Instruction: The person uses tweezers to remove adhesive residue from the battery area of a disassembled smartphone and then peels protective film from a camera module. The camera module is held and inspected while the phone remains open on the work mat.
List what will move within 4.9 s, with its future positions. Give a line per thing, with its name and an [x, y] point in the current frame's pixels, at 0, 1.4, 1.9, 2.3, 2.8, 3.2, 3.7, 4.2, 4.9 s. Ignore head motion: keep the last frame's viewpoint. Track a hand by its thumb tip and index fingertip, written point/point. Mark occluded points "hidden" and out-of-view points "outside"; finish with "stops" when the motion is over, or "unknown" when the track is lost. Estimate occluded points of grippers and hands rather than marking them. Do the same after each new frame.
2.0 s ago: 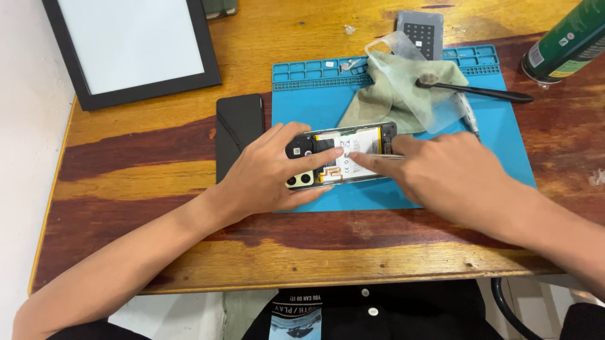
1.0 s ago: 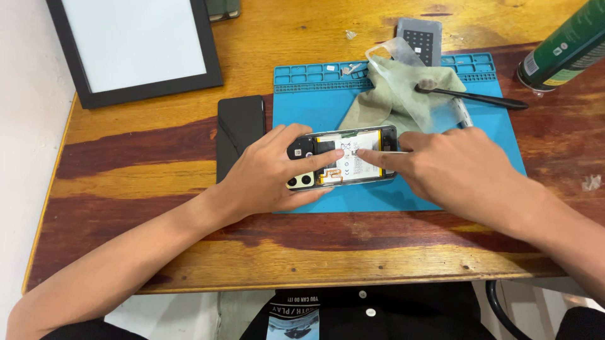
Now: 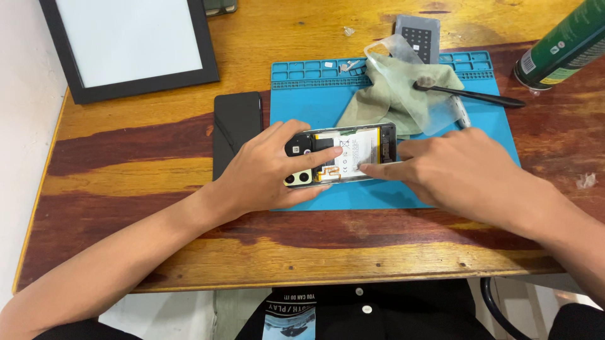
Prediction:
right hand: [413, 180]/[361, 163] [411, 167]/[357, 145] [410, 166]/[355, 146] [399, 172]/[349, 149] [404, 168]/[353, 146] [408, 168]/[355, 148] [406, 170]/[356, 150] [406, 172]/[355, 150] [406, 175]/[351, 152]

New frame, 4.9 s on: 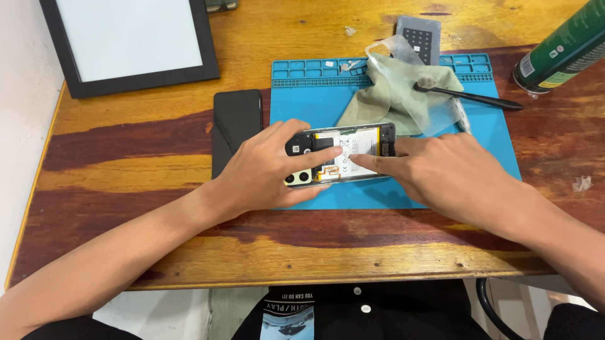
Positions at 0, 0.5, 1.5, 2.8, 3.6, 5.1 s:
metal tweezers: hidden hidden hidden [399, 111] [427, 152] [419, 161]
left hand: [320, 186]/[343, 152] [323, 186]/[344, 152] [320, 189]/[342, 153] [322, 190]/[335, 135] [325, 186]/[338, 136] [325, 190]/[339, 139]
right hand: [405, 175]/[352, 151] [405, 176]/[353, 150] [405, 170]/[352, 147] [442, 130]/[413, 109] [408, 167]/[422, 151] [406, 174]/[422, 163]

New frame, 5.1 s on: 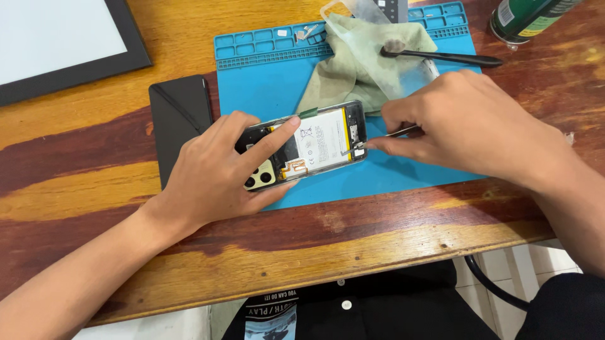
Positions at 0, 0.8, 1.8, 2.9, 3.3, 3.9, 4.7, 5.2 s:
metal tweezers: [397, 133] [385, 135] [372, 146] [367, 142] [366, 145] [367, 141] [365, 135] [377, 108]
right hand: [382, 150]/[401, 134] [373, 154]/[401, 139] [354, 161]/[375, 147] [349, 158]/[368, 142] [347, 162]/[366, 147] [345, 157]/[372, 146] [347, 145]/[359, 137] [369, 119]/[389, 115]

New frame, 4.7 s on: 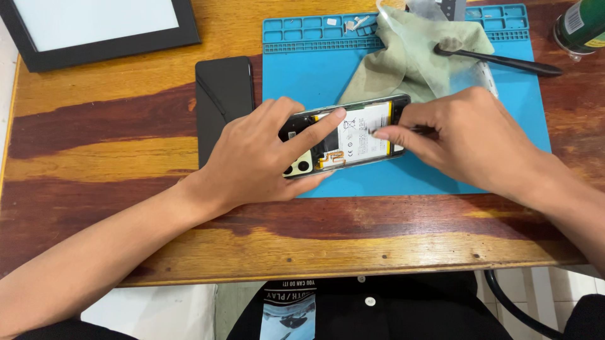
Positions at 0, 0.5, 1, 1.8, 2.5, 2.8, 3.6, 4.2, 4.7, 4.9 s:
metal tweezers: [406, 129] [423, 104] [456, 94] [427, 117] [405, 115] [395, 107] [397, 110] [402, 109] [399, 110] [395, 113]
pale gold camera module cover: [299, 163] [302, 162] [301, 144] hidden hidden [307, 146] [304, 148] [303, 149] hidden hidden
left hand: [328, 170]/[344, 113] [326, 173]/[347, 119] [322, 168]/[348, 131] [324, 166]/[361, 126] [323, 162]/[366, 124] [328, 160]/[356, 128] [323, 166]/[369, 125] [323, 146]/[348, 136] [320, 140]/[365, 126] [330, 159]/[369, 124]
right hand: [387, 138]/[399, 132] [413, 114]/[434, 112] [428, 106]/[455, 101] [421, 127]/[448, 118] [386, 124]/[393, 90] [387, 123]/[393, 93] [396, 122]/[395, 97] [395, 123]/[398, 96] [392, 121]/[396, 96] [397, 121]/[396, 92]

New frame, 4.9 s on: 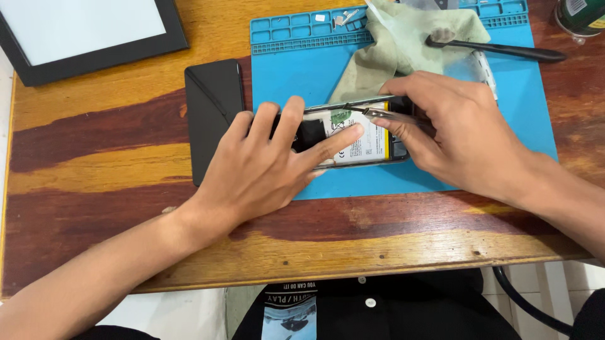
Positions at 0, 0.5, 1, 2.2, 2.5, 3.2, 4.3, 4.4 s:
opened smartphone with exposed battery: [344, 135] [344, 131] [341, 138] [322, 149] [331, 146] stops
metal tweezers: [388, 114] [389, 105] [399, 115] [351, 170] [362, 169] [353, 173] [348, 177] [348, 176]
left hand: [325, 163]/[361, 127] [320, 161]/[339, 135] [323, 176]/[318, 140] [315, 187]/[317, 138] [317, 184]/[319, 135] [319, 185]/[324, 135] [320, 184]/[324, 151] [319, 184]/[322, 150]
right hand: [389, 122]/[387, 92] [380, 119]/[383, 94] [388, 122]/[386, 98] [355, 226]/[327, 136] [366, 228]/[341, 142] [357, 231]/[337, 134] [346, 231]/[337, 127] [344, 231]/[335, 126]

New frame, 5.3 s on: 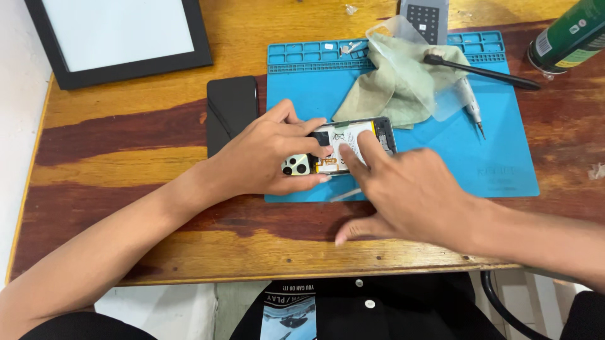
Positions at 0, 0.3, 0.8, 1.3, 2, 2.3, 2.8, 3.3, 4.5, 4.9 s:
metal tweezers: [348, 195] [345, 188] [345, 205] [352, 200] [401, 98] [403, 103] [401, 106] [402, 106] [388, 150] [389, 152]
pale gold camera module cover: [295, 164] [294, 165] [295, 165] [296, 166] [293, 165] [294, 169] [293, 167] [294, 164] [320, 157] [322, 162]
left hand: [321, 184]/[327, 152] [321, 181]/[326, 153] [323, 182]/[328, 152] [324, 183]/[331, 134] [298, 188]/[288, 153] [299, 190]/[290, 157] [300, 188]/[292, 155] [298, 188]/[289, 153] [316, 178]/[324, 135] [315, 189]/[324, 143]
right hand: [339, 247]/[346, 142] [334, 237]/[343, 134] [328, 245]/[347, 144] [336, 229]/[355, 161] [403, 86]/[423, 88] [407, 94]/[421, 93] [403, 93]/[420, 97] [404, 92]/[421, 97] [385, 154]/[400, 138] [383, 161]/[400, 141]

